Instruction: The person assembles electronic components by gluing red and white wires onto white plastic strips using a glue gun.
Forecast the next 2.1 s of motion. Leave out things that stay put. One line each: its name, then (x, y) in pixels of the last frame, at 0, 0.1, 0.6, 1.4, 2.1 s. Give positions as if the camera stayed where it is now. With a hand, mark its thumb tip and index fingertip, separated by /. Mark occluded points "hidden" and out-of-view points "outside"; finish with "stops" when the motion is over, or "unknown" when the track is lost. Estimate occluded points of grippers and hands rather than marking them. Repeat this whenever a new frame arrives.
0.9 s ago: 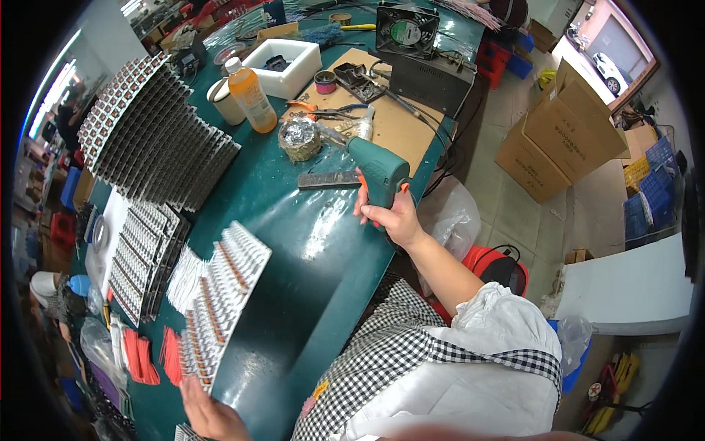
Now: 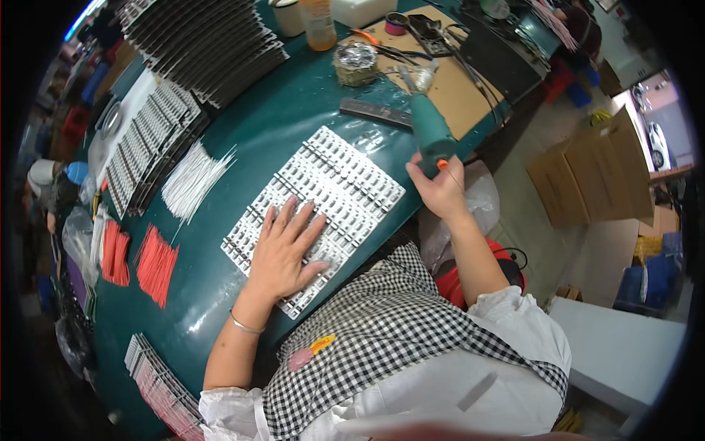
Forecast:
white panel of plastic strips: (314, 215) (313, 215) (312, 194) (309, 199) (309, 199)
green glue gun: (432, 130) (436, 129) (422, 122) (373, 138) (415, 104)
left hand: (333, 261)/(323, 216) (333, 254)/(323, 212) (350, 219)/(322, 183) (216, 196)/(202, 186) (210, 187)/(209, 188)
right hand: (413, 166)/(424, 141) (419, 161)/(433, 134) (403, 163)/(412, 144) (361, 180)/(376, 134) (375, 157)/(389, 133)

